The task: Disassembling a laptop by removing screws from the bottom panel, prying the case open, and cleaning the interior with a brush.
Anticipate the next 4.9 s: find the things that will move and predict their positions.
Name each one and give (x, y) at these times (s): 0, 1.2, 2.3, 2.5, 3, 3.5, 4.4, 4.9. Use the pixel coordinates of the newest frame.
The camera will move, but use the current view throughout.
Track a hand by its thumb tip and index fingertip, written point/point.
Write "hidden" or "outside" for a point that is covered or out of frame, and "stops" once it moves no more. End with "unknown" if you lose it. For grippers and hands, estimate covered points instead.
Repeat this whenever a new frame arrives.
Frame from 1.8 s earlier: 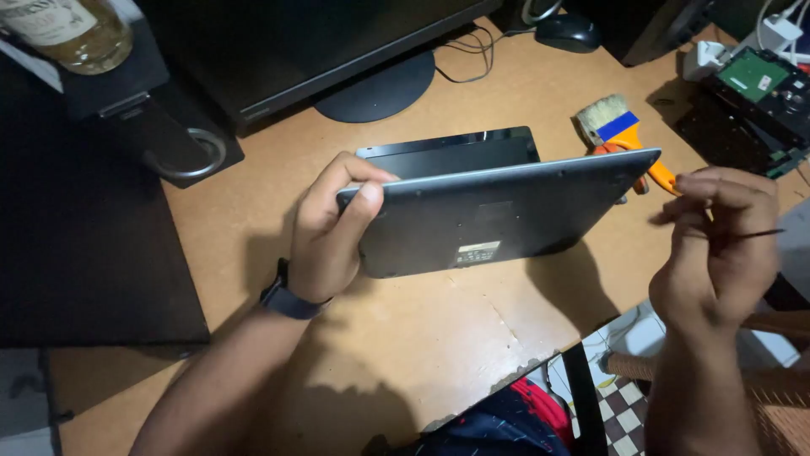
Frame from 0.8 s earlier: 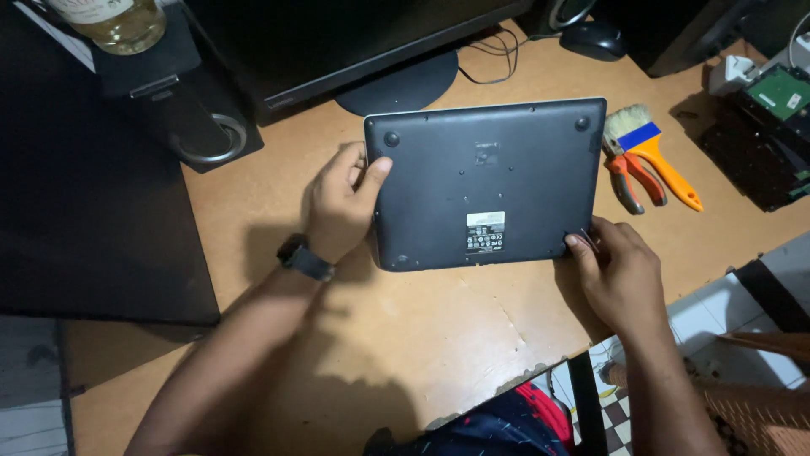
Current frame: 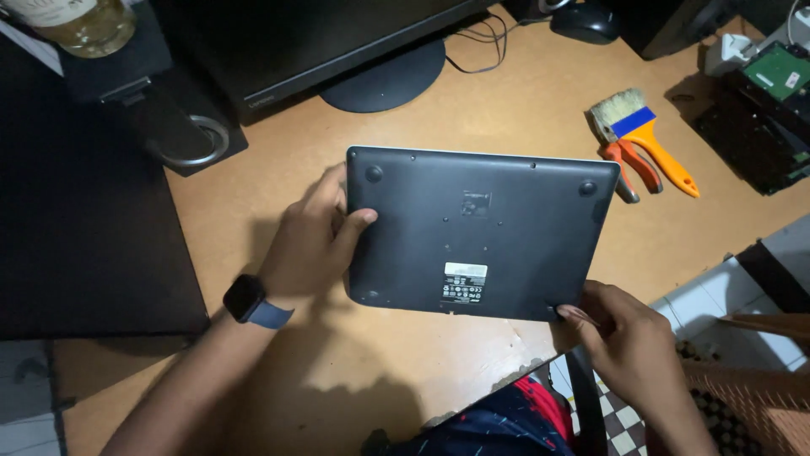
black laptop: (473, 236) (471, 239) (468, 253) (467, 257) (466, 259) (465, 260) (464, 254) (461, 269)
small red-handled screwdriver: (581, 314) (673, 227) (619, 187) (604, 174) (591, 171) (571, 169) (575, 171) (609, 180)
left hand: (369, 210)/(364, 168) (376, 217)/(364, 142) (386, 226)/(379, 177) (383, 228)/(379, 195) (380, 232)/(375, 206) (442, 203)/(454, 174) (506, 317)/(522, 266) (494, 342)/(518, 285)
right hand: (568, 314)/(578, 295) (677, 225)/(694, 229) (615, 188)/(620, 186) (601, 175)/(602, 169) (589, 172)/(591, 169) (575, 164)/(586, 168) (574, 167)/(583, 166) (606, 187)/(609, 185)

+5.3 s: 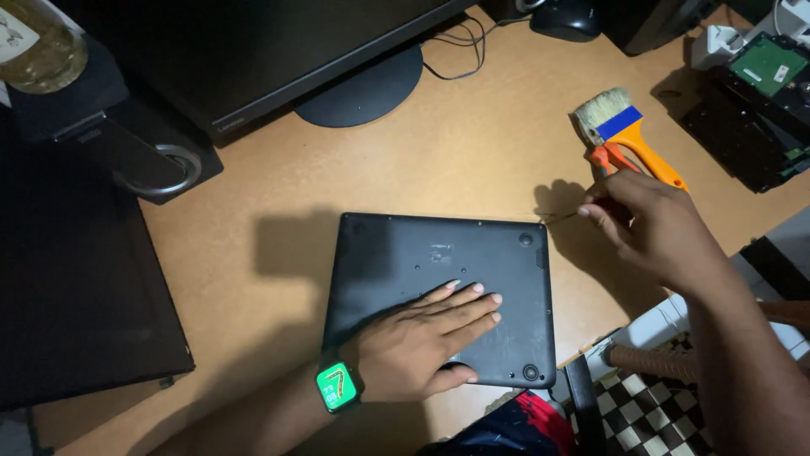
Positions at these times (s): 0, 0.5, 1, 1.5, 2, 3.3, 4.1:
small red-handled screwdriver: (587, 208) (576, 210) (565, 215) (559, 219) hidden (569, 203) (568, 198)
left hand: (476, 377)/(497, 316) (475, 380)/(497, 316) (474, 380)/(497, 318) (473, 380)/(496, 318) (471, 381)/(495, 319) (550, 214)/(551, 219) (545, 218)/(534, 216)
right hand: (581, 215)/(589, 211) (576, 217)/(579, 210) (571, 221)/(570, 217) (574, 228)/(552, 224) (551, 226)/(568, 239) (578, 203)/(566, 179) (563, 205)/(578, 178)

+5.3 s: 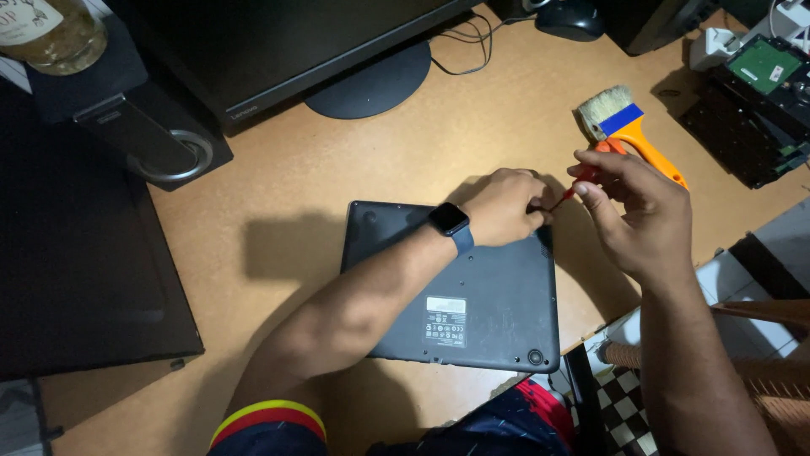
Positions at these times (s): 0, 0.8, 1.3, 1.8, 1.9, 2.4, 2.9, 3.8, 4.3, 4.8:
small red-handled screwdriver: (576, 187) (602, 190) (522, 200) (503, 195) (503, 197) (506, 196) (507, 197) (507, 197) (507, 200) (493, 246)
left hand: (548, 215)/(547, 215) (466, 180)/(502, 176) (465, 269)/(470, 230) (465, 268)/(468, 232) (464, 269)/(469, 232) (464, 269)/(467, 233) (464, 269)/(467, 233) (465, 269)/(466, 233) (463, 268)/(467, 233) (499, 201)/(498, 203)
right hand: (577, 186)/(580, 155) (619, 178)/(627, 155) (523, 197)/(529, 185) (500, 186)/(504, 179) (500, 193)/(498, 185) (503, 191)/(503, 182) (502, 196)/(503, 186) (502, 194)/(504, 184) (496, 197)/(504, 190) (513, 194)/(499, 202)

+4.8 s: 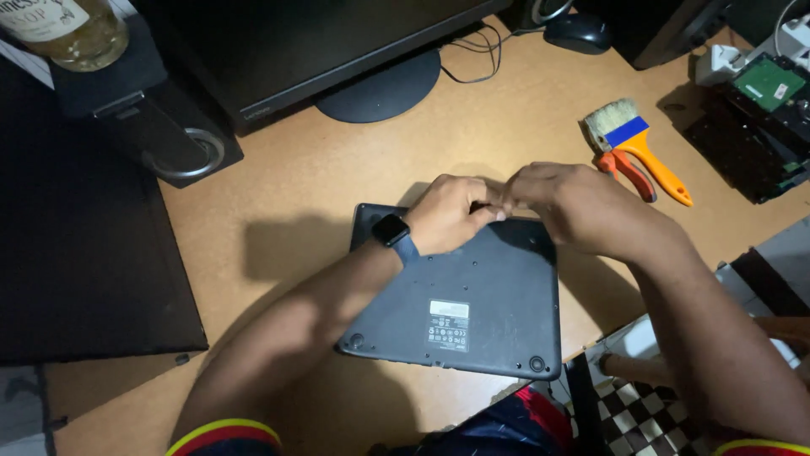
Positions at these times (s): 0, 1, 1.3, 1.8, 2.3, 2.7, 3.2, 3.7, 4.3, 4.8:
small red-handled screwdriver: (500, 251) (471, 342) (460, 351) (526, 192) (511, 194) (504, 201) (504, 199) (505, 191) (511, 189) (512, 194)
left hand: (506, 207)/(505, 210) (495, 219)/(503, 221) (464, 194)/(498, 198) (478, 199)/(503, 200) (492, 209)/(501, 209) (501, 211)/(505, 205) (500, 204)/(505, 206) stops
right hand: (520, 201)/(506, 208) (495, 277)/(485, 262) (468, 368)/(452, 341) (528, 190)/(534, 176) (506, 195)/(511, 185) (506, 189)/(504, 193) (502, 199)/(492, 196) (511, 184)/(501, 166) (511, 188)/(503, 162) (512, 191)/(505, 168)

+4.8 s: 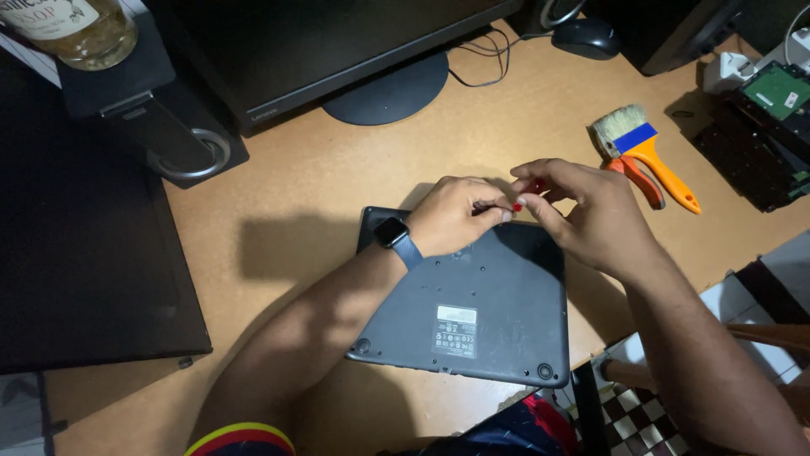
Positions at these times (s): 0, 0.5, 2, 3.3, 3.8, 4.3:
small red-handled screwdriver: (523, 200) (520, 196) (560, 215) (667, 215) (606, 272) (597, 279)
left hand: (505, 211)/(512, 209) (503, 213)/(505, 210) (509, 205)/(516, 198) (478, 246)/(473, 218) (431, 230)/(401, 208) (392, 242)/(363, 206)
right hand: (523, 197)/(516, 174) (521, 200)/(514, 175) (533, 215)/(536, 206) (655, 210)/(650, 199) (586, 271)/(581, 257) (558, 280)/(575, 260)

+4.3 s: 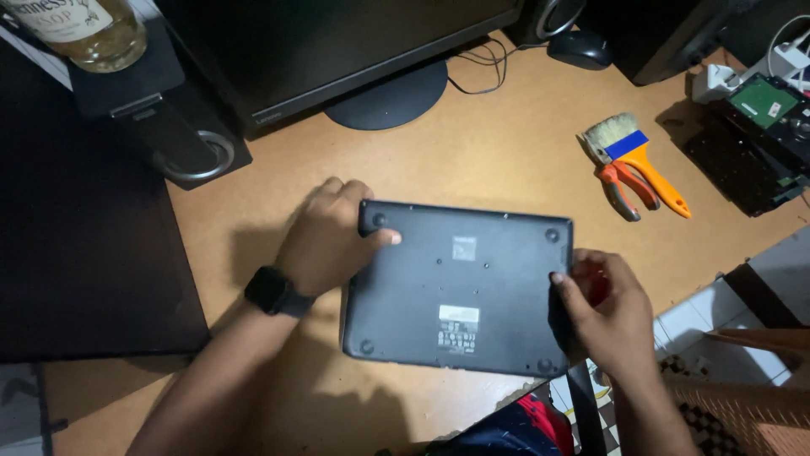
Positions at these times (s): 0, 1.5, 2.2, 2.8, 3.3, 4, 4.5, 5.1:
black laptop: (459, 286) (490, 262) (484, 268) (483, 263) (486, 257) (489, 253) (486, 253) (471, 256)
small red-handled screwdriver: (595, 279) hidden hidden (597, 175) (617, 196) (667, 250) (658, 251) (637, 258)
left hand: (395, 241)/(367, 206) (371, 288)/(369, 248) (369, 299)/(367, 263) (368, 280)/(362, 244) (366, 263)/(371, 210) (439, 241)/(399, 223) (432, 249)/(391, 191) (373, 245)/(365, 239)
right hand: (557, 279)/(573, 260) (647, 193)/(639, 205) (547, 129)/(546, 145) (600, 187)/(584, 145) (609, 251)/(597, 258) (673, 295)/(664, 301) (664, 293)/(656, 300) (658, 280)/(654, 286)

